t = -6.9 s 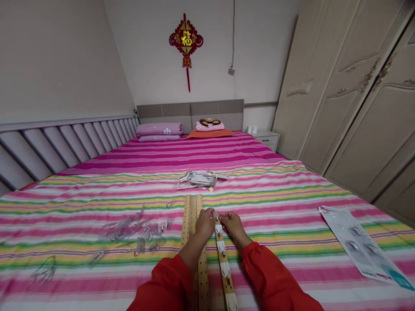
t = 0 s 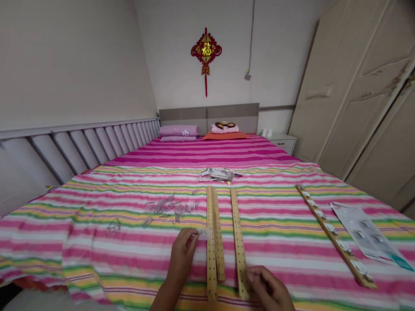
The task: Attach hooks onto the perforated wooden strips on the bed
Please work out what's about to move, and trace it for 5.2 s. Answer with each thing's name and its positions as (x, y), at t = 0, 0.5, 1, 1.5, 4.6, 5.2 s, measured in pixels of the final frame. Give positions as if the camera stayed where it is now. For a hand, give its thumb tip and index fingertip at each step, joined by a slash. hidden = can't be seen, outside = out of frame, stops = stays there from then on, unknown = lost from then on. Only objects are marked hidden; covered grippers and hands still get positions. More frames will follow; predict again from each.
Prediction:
clear adhesive hook: (203, 234) (229, 259) (248, 275) (245, 280) (244, 284) (244, 284)
clear adhesive hook: hidden hidden hidden hidden (190, 232) (243, 273)
left hand: (197, 235)/(199, 235) (222, 260)/(220, 259) (245, 288)/(243, 286) (233, 284)/(239, 280) (184, 234)/(182, 243) (232, 277)/(233, 284)
right hand: (248, 271)/(244, 274) (246, 278)/(244, 278) (255, 272)/(254, 285) (250, 270)/(257, 282) (249, 275)/(247, 276) (249, 269)/(242, 271)

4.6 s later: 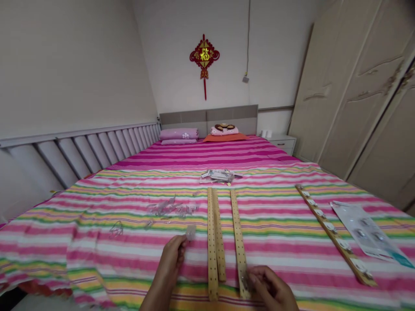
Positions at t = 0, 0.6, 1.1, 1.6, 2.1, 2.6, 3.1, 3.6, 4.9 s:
clear adhesive hook: (191, 232) (241, 271) (248, 284) (247, 270) (242, 248) (240, 250) stops
left hand: (185, 234)/(182, 244) (231, 274)/(232, 282) (239, 287)/(244, 298) (242, 272)/(248, 294) (236, 245)/(234, 246) (233, 246)/(237, 243) (235, 248)/(242, 249) (236, 251)/(243, 249) (190, 210)/(190, 216)
right hand: (248, 273)/(246, 275) (247, 267)/(241, 269) (245, 278)/(242, 287) (254, 264)/(255, 274) (248, 245)/(254, 253) (244, 245)/(250, 251) (244, 245)/(249, 251) (243, 246)/(243, 240) (246, 245)/(243, 246)

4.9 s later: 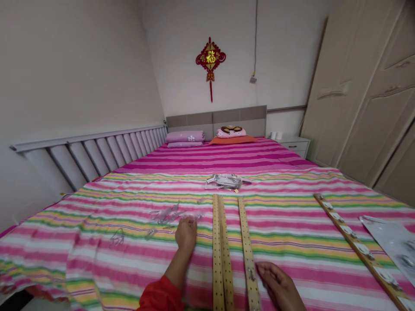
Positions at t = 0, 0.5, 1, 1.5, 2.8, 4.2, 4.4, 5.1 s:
clear adhesive hook: (196, 219) (198, 231) (204, 234) (206, 235) (242, 263) (249, 248) stops
clear adhesive hook: hidden hidden (193, 233) (193, 235) (195, 246) stops
left hand: (194, 219)/(194, 226) (196, 235)/(194, 242) (195, 241)/(195, 244) (195, 244)/(195, 245) (240, 271)/(236, 266) (246, 242)/(244, 244) (244, 241)/(243, 242) (241, 242)/(242, 242)
right hand: (259, 267)/(254, 266) (258, 263)/(256, 267) (216, 239)/(217, 236) (213, 233)/(212, 237) (250, 277)/(249, 274) (255, 244)/(256, 247) (253, 242)/(255, 246) (251, 240)/(254, 244)

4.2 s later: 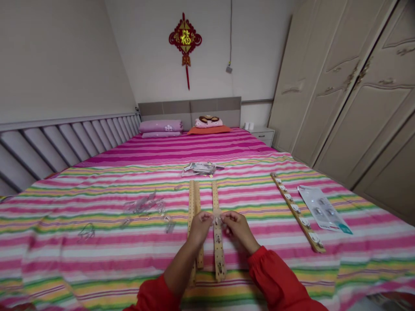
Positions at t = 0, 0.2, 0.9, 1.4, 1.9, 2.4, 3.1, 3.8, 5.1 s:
clear adhesive hook: (170, 226) (170, 226) (170, 226) (170, 226) (170, 226) (170, 226) (165, 228) (165, 232) (159, 240)
left hand: (214, 216)/(213, 218) (213, 216)/(213, 217) (212, 218)/(213, 218) (212, 218)/(213, 218) (212, 219)/(214, 214) (213, 218)/(217, 215) (168, 237)/(169, 228) (161, 243)/(168, 240) (158, 242)/(154, 243)
right hand: (220, 216)/(222, 218) (220, 215)/(222, 218) (220, 214)/(222, 217) (219, 214)/(222, 218) (219, 214)/(222, 218) (218, 216)/(214, 214) unknown

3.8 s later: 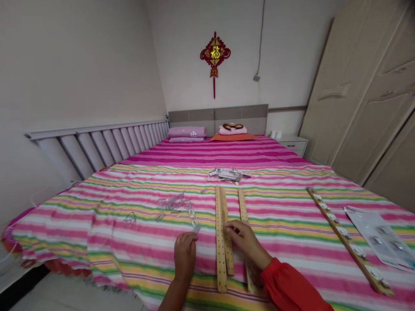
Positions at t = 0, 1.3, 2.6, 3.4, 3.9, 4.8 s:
clear adhesive hook: (196, 230) (194, 235) (227, 228) (245, 209) (245, 213) (244, 214)
left hand: (191, 240)/(198, 239) (192, 238)/(186, 238) (223, 230)/(218, 229) (244, 210)/(240, 208) (242, 211)/(240, 210) (240, 214)/(242, 212)

